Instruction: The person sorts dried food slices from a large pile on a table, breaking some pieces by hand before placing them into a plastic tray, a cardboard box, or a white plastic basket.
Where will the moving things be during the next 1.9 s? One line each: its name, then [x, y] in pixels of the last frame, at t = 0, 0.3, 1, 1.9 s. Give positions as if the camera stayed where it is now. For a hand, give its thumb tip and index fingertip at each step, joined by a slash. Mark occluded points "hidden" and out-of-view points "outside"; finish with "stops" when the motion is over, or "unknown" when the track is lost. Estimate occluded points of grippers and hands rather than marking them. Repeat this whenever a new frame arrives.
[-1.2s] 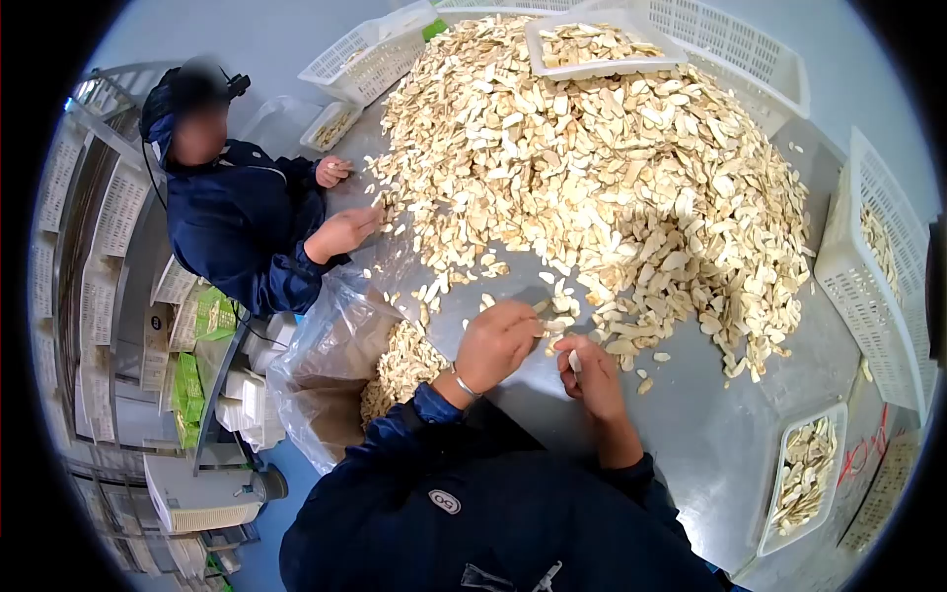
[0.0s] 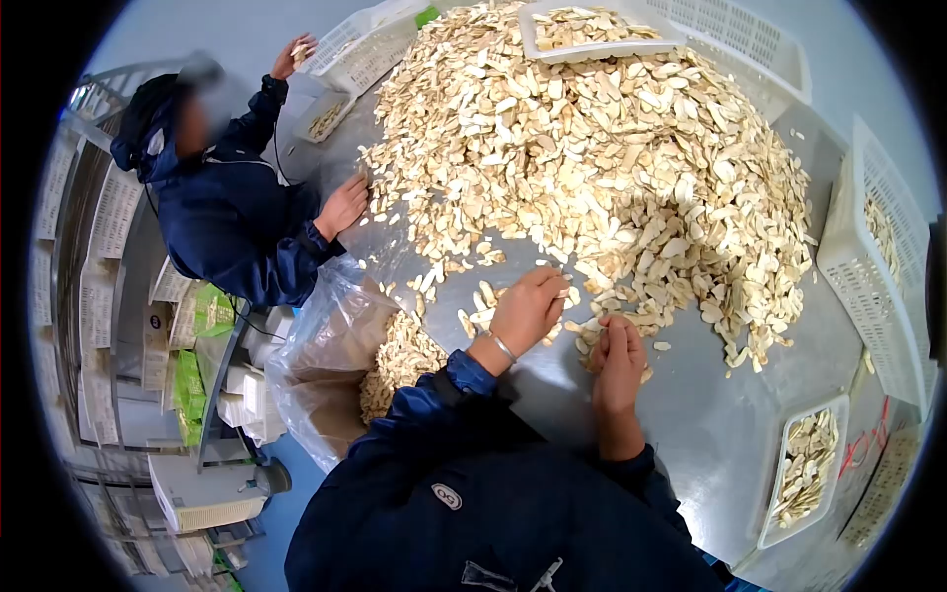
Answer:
small bunch of dried food slices: [559, 303] [556, 301] [482, 305] [451, 305]
left hand: [562, 299]/[565, 285] [555, 301]/[559, 284] [557, 297]/[558, 282] [539, 325]/[531, 300]

